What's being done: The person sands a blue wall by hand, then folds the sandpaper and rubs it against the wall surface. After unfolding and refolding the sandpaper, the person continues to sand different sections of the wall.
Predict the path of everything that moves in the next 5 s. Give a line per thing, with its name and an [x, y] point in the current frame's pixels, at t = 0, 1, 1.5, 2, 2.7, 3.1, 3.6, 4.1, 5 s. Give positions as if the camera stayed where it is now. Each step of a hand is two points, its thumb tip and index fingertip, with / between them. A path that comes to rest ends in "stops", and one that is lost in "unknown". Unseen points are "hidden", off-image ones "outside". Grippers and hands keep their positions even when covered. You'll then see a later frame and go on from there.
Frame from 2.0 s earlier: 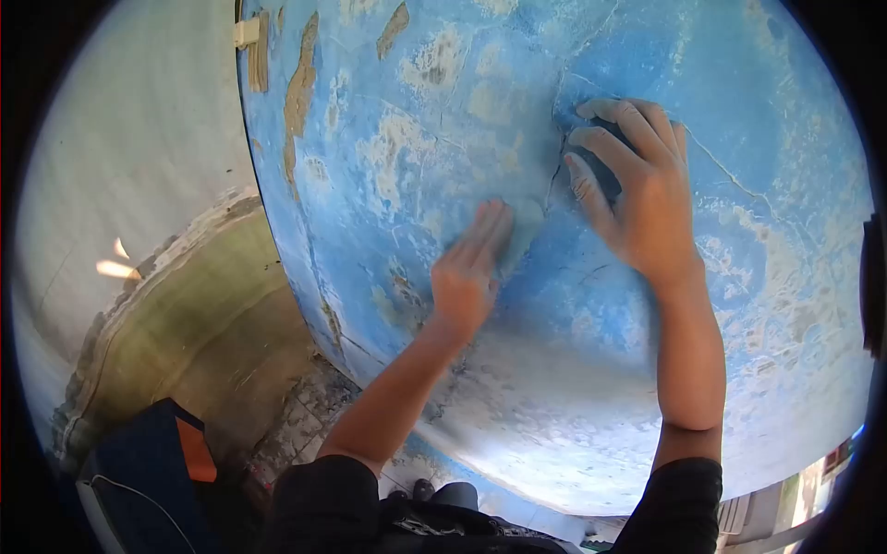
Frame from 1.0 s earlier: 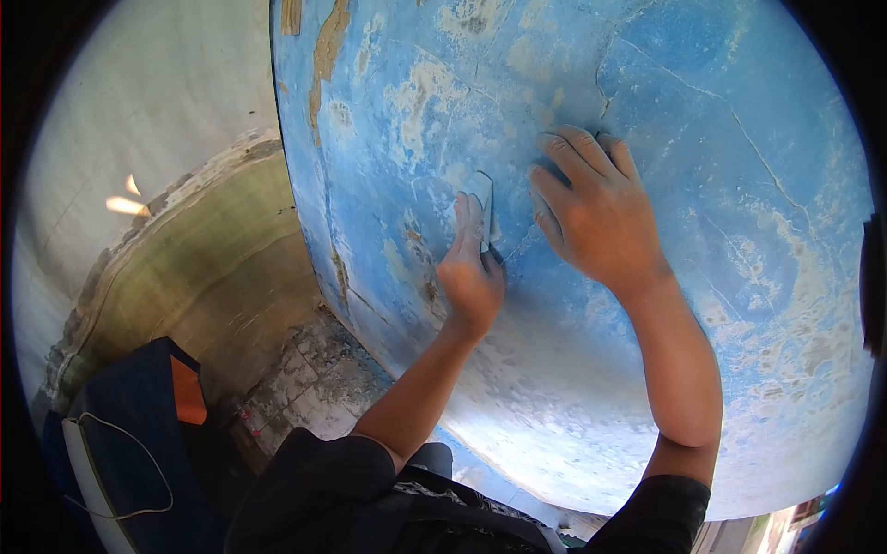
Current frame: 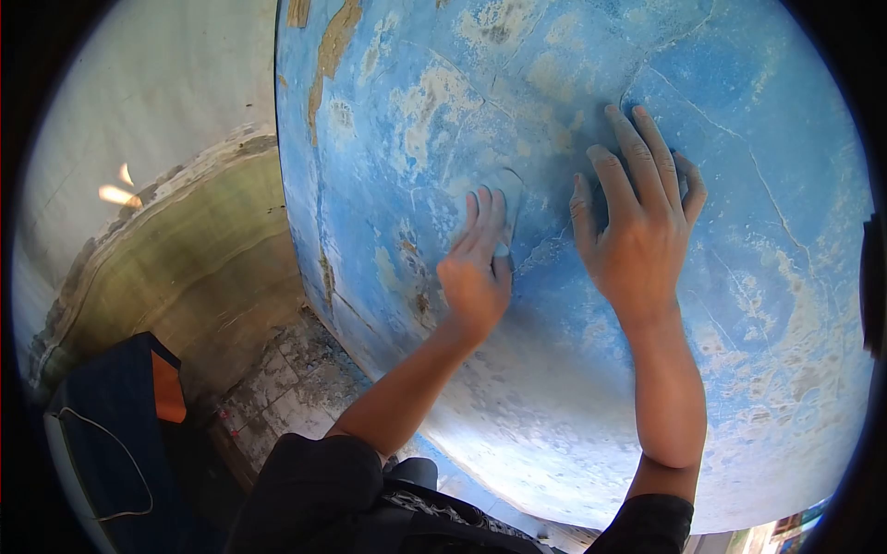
blue dusty sandpaper sheet: [504, 205] [472, 188] [500, 217] [487, 218] [488, 188] [476, 234] [429, 210] [432, 184] [341, 244]
left hand: [478, 228]/[482, 184] [471, 212]/[456, 180] [488, 239]/[493, 209] [482, 243]/[485, 212] [480, 198]/[478, 161] [474, 253]/[472, 213] [428, 230]/[427, 186] [436, 209]/[433, 165] [321, 246]/[333, 246]
right hand: [594, 186]/[598, 155] [555, 213]/[545, 189] [550, 218]/[548, 191] [545, 207]/[544, 191] [530, 217]/[530, 201] [540, 243]/[534, 240] [524, 227]/[521, 231] [520, 227]/[518, 236] [350, 246]/[354, 243]

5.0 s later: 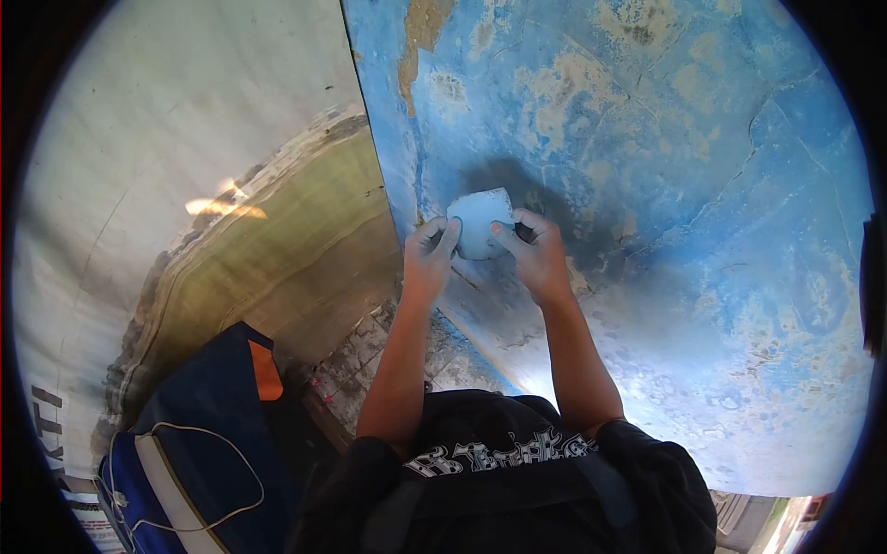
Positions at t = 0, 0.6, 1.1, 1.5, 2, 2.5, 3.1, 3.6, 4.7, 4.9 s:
blue dusty sandpaper sheet: [480, 223] [467, 242] [477, 248] [475, 248] [480, 243] [473, 233] [479, 238] [485, 257] [487, 245] [489, 246]
left hand: [458, 226]/[465, 223] [432, 208]/[456, 222] [471, 217]/[487, 240] [465, 216]/[469, 244] [462, 223]/[461, 208] [463, 219]/[466, 234] [469, 219]/[474, 242] [480, 235]/[473, 241] [474, 219]/[470, 240] [482, 220]/[484, 244]
right hand: [494, 226]/[495, 222] [476, 231]/[477, 254] [478, 227]/[490, 243] [487, 233]/[494, 247] [506, 215]/[491, 229] [484, 231]/[493, 257] [484, 234]/[486, 255] [495, 248]/[501, 263] [500, 224]/[507, 244] [503, 217]/[504, 242]

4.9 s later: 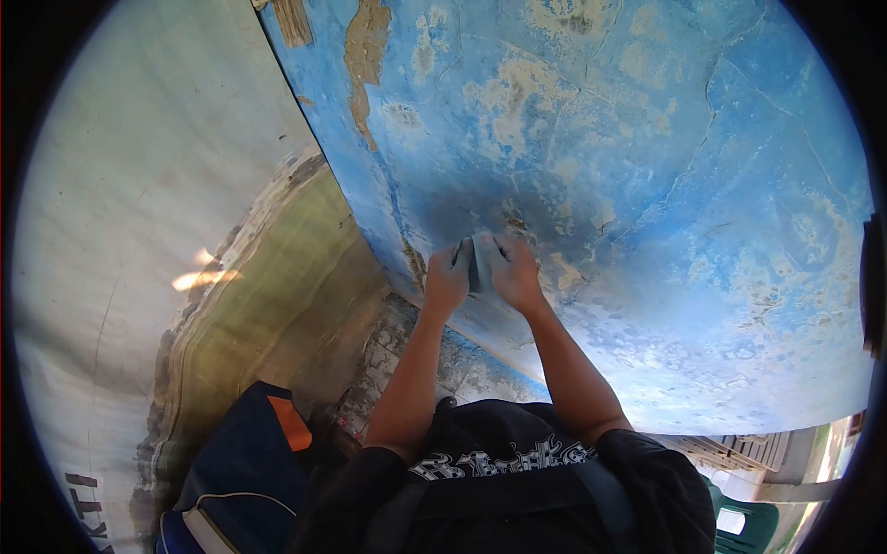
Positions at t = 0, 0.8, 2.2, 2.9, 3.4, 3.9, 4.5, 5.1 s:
blue dusty sandpaper sheet: [477, 263] [489, 257] [492, 242] [491, 235] [452, 140] [470, 69] [544, 132] [570, 150]
left hand: [464, 239]/[472, 261] [471, 243]/[483, 259] [480, 239]/[479, 245] [486, 232]/[496, 229] [460, 144]/[467, 153] [499, 81]/[459, 63] [551, 156]/[519, 128] [581, 168]/[553, 137]
right hand: [483, 233]/[490, 256] [512, 228]/[508, 253] [514, 240]/[507, 256] [522, 267]/[512, 240] [634, 163]/[626, 138] [617, 83]/[621, 73] [694, 103]/[695, 91] [720, 145]/[721, 136]

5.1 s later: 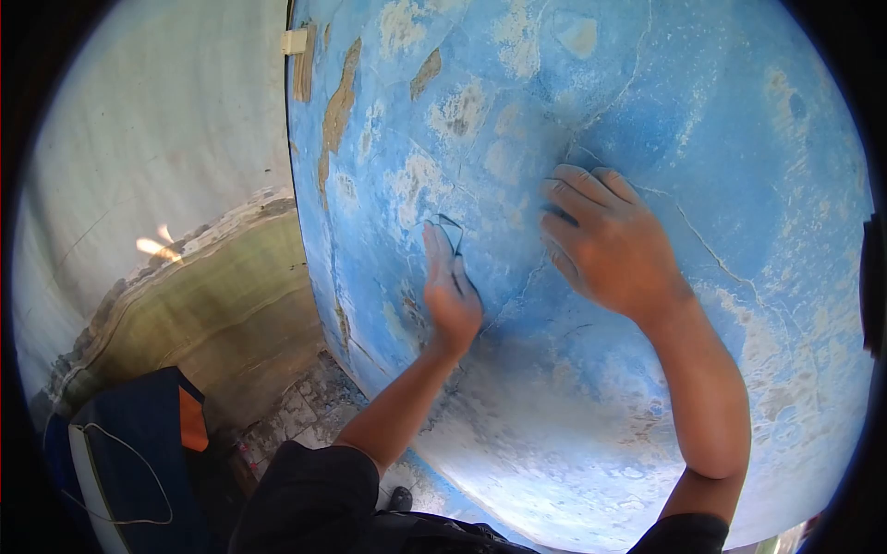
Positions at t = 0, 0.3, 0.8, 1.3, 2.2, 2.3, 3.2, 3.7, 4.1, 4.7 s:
blue dusty sandpaper sheet: [448, 240] [452, 278] [487, 264] [467, 203] [472, 255] [486, 273] [517, 215] [461, 213] [481, 222] [512, 278]
left hand: [453, 257]/[436, 226] [462, 296]/[451, 263] [482, 289]/[472, 254] [464, 228]/[454, 192] [468, 271]/[469, 238] [485, 290]/[481, 258] [523, 250]/[524, 199] [481, 246]/[469, 203] [489, 247]/[472, 203] [514, 300]/[507, 256]
right hand: [561, 233]/[563, 224] [565, 250]/[566, 244] [542, 245]/[547, 240] [540, 242]/[543, 231] [551, 238]/[555, 230] [548, 240]/[552, 232] [564, 225]/[564, 216] [562, 230]/[567, 214] [555, 241]/[555, 223] [562, 239]/[556, 219]

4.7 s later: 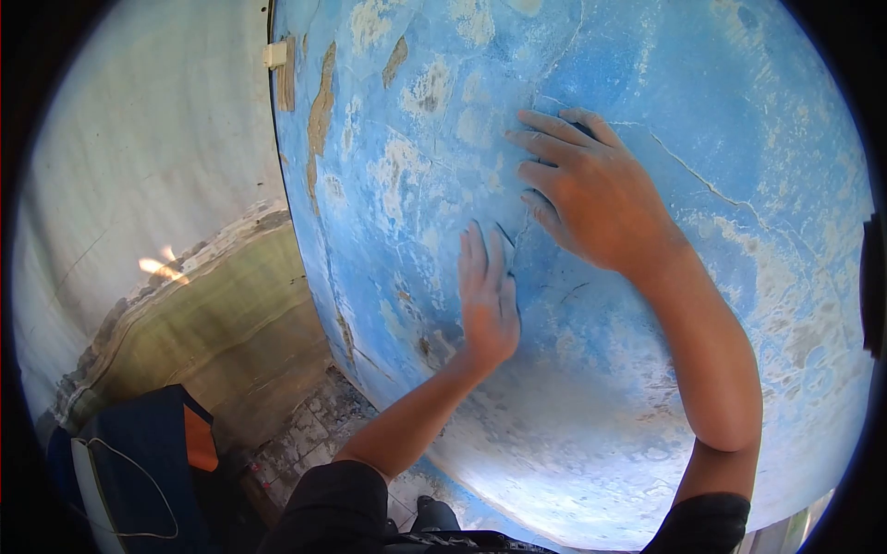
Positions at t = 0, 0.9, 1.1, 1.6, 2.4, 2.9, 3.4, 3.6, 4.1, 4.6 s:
blue dusty sandpaper sheet: [500, 249] [480, 254] [461, 193] [438, 198] [456, 186] [438, 187] [455, 210] [489, 236] [478, 218] [462, 195]
left hand: [505, 272]/[492, 227] [493, 273]/[479, 233] [482, 222]/[467, 178] [459, 219]/[442, 182] [472, 208]/[452, 169] [460, 210]/[437, 172] [465, 230]/[454, 192] [498, 255]/[491, 213] [485, 240]/[474, 201] [472, 218]/[458, 182]
right hand: [541, 191]/[532, 173] [528, 197]/[529, 185] [532, 203]/[529, 188] [526, 199]/[524, 188] [529, 198]/[527, 192] [529, 195]/[527, 182] [545, 205]/[527, 179] [539, 192]/[528, 171] [538, 189]/[532, 161] [539, 191]/[533, 166]

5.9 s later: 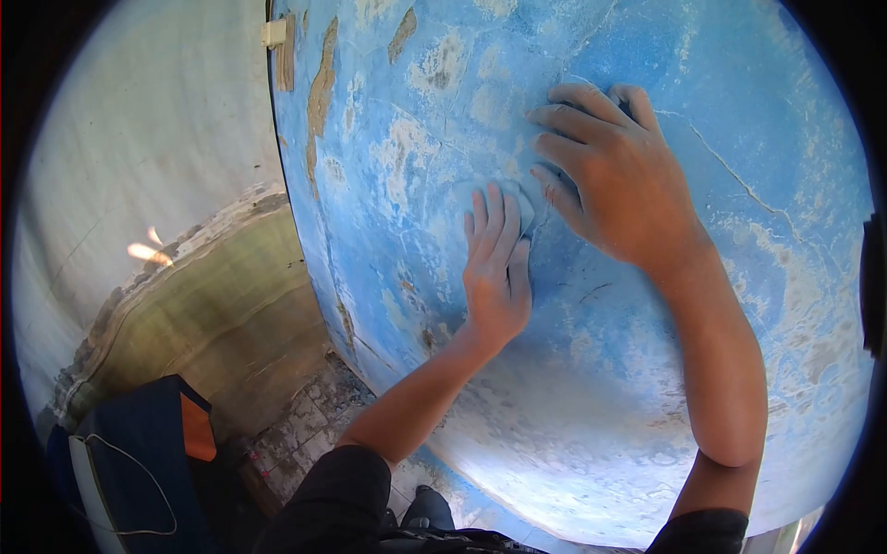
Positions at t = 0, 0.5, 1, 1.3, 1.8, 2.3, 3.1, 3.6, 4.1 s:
blue dusty sandpaper sheet: [506, 209] [451, 266] [400, 297] [344, 295] [288, 298] [275, 290] [311, 308] stops
left hand: [508, 235]/[496, 192] [436, 277]/[444, 262] [377, 287]/[384, 265] [329, 276]/[337, 257] [291, 275]/[298, 283] [282, 267]/[287, 285] [306, 279]/[315, 290] [308, 289]/[320, 297] [313, 282]/[329, 296]
right hand: [549, 172]/[548, 153] [549, 182]/[553, 165] [423, 310]/[424, 281] [350, 301]/[360, 282] [290, 281]/[294, 288] [275, 268]/[282, 283] [321, 291]/[318, 305] [314, 285]/[317, 310] [311, 284]/[316, 309]

